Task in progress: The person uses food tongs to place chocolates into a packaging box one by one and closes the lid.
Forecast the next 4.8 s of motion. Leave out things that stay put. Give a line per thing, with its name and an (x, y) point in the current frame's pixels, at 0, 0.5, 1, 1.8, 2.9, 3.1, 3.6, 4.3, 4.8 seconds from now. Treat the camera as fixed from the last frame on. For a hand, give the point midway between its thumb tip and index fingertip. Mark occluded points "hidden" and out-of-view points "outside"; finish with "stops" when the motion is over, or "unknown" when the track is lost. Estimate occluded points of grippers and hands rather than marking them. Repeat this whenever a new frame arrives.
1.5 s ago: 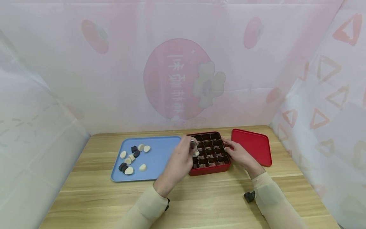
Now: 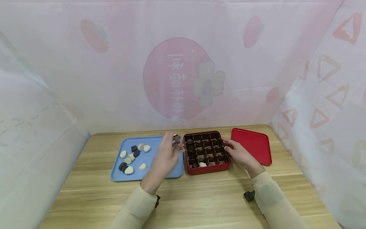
metal food tongs: (178, 142) (157, 135) (141, 133) (134, 137) (134, 135) (138, 133) (152, 133) (174, 139) (192, 144)
white oval chocolate: (141, 146) hidden hidden (140, 146) (142, 143) (145, 141) (158, 140) (178, 144) (194, 150)
left hand: (176, 140) (154, 131) (138, 130) (129, 133) (130, 133) (133, 132) (146, 133) (170, 137) (186, 144)

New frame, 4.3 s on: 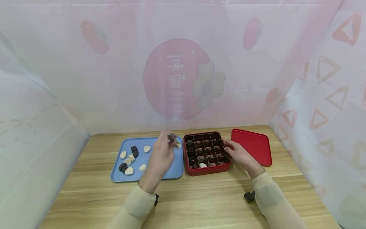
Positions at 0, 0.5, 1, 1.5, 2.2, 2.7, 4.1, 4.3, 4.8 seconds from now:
metal food tongs: (174, 140) (192, 145) (201, 149) (193, 146) (165, 143) (149, 140) (141, 139) (143, 139) (154, 136)
white oval chocolate: (178, 145) (194, 151) (202, 156) stops
white teardrop chocolate: (147, 149) (147, 149) (147, 149) (147, 149) (147, 149) hidden (145, 148) (147, 148) (157, 143)
left hand: (170, 138) (186, 144) (196, 147) (189, 144) (163, 140) (146, 137) (138, 136) (139, 136) (151, 134)

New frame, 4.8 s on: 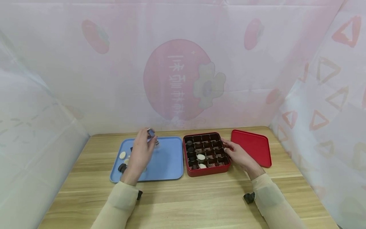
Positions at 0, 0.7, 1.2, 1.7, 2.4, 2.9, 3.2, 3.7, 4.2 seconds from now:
metal food tongs: (153, 137) (177, 135) (191, 137) (198, 138) (188, 140) (178, 143) (171, 146) (157, 151) (145, 154)
white teardrop chocolate: (156, 144) (180, 142) (193, 144) (200, 147) stops
left hand: (151, 135) (175, 134) (189, 134) (195, 136) (185, 136) (176, 141) (169, 144) (156, 148) (144, 152)

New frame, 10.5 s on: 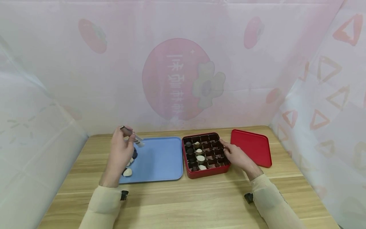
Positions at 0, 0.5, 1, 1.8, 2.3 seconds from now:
metal food tongs: (132, 135) (122, 138) stops
left hand: (129, 133) (119, 135) stops

